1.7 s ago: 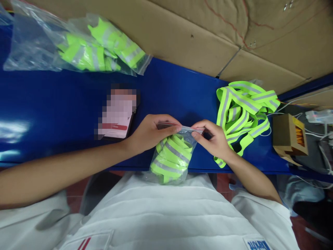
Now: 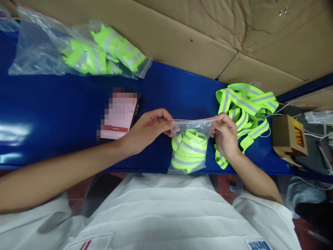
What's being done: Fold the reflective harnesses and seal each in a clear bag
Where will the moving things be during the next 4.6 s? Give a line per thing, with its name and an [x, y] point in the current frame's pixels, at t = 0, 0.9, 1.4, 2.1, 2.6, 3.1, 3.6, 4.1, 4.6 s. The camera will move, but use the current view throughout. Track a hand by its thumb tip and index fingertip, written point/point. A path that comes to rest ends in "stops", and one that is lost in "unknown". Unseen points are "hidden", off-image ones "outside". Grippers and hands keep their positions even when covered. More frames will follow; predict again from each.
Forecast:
clear zip bag with folded harness: [189, 147] [186, 150] [183, 153] [179, 155] [178, 156] [177, 156] [176, 157] [178, 161] [179, 161]
left hand: [179, 124]/[174, 126] [177, 129]/[174, 129] [176, 132]/[174, 131] [175, 131]/[173, 132] [176, 131]/[175, 132] [174, 130]/[173, 130] [180, 130]/[179, 131] [184, 139]/[187, 139] [185, 136]/[185, 136]
right hand: [212, 122]/[216, 124] [208, 126]/[209, 128] [204, 130]/[206, 132] [200, 137]/[200, 136] [199, 137]/[200, 136] [199, 139]/[198, 137] [196, 138]/[195, 136] [194, 140]/[193, 138] [192, 138]/[191, 136]

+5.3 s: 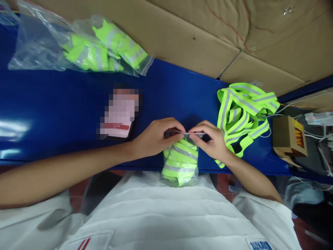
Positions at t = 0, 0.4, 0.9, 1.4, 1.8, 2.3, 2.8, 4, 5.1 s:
clear zip bag with folded harness: [180, 160] [182, 157] [196, 134] [125, 36] [116, 26] stops
neon reflective harness with black buckle: [239, 124] [239, 124] [239, 124] [239, 124] [239, 124] [230, 134] [218, 143] [202, 128] [190, 142]
left hand: [185, 135]/[184, 135] [184, 131]/[181, 126] [188, 151]/[187, 122] [129, 42]/[129, 28] [102, 26]/outside [107, 46]/[103, 30] [174, 160]/[187, 128] [154, 119]/[165, 119] [187, 125]/[189, 124]
right hand: [191, 136]/[190, 133] [198, 132]/[197, 131] [223, 119]/[219, 118] [236, 118]/[232, 116] [211, 133]/[207, 131] [224, 110]/[235, 101] [183, 165]/[174, 172] [235, 115]/[232, 106] [209, 128]/[209, 122]

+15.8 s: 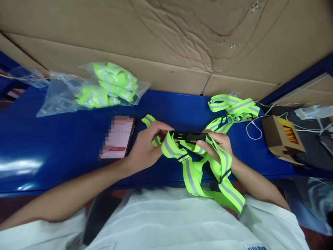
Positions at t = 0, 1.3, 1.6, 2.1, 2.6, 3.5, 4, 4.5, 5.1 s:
neon reflective harness with black buckle: [198, 158] [204, 143] [210, 146] [211, 138] [204, 142] [214, 131] [215, 119] [215, 108] [218, 93]
left hand: [176, 143]/[171, 133] [207, 120]/[197, 112] [235, 123]/[205, 112] [227, 101]/[212, 102] [187, 143]/[184, 128] [200, 113]/[199, 107] unknown
right hand: [196, 141]/[195, 141] [217, 139]/[208, 111] [215, 136]/[233, 128] [229, 137]/[228, 143] [223, 132]/[218, 137] [270, 129]/[234, 119] unknown

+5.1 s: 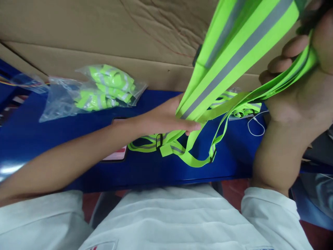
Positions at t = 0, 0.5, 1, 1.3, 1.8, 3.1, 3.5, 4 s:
neon reflective harness with black buckle: [213, 90] [223, 101] [222, 90] [217, 96] [204, 97] [180, 137] [184, 139] [184, 138]
left hand: [204, 128]/[203, 111] [199, 150]/[213, 110] unknown
right hand: [318, 10]/[303, 16] [286, 63]/[272, 58] [272, 67]/[249, 74] [254, 76]/[238, 85] [236, 83]/[220, 81] [192, 134]/[192, 113] [207, 111]/[209, 117] [207, 112]/[203, 108]

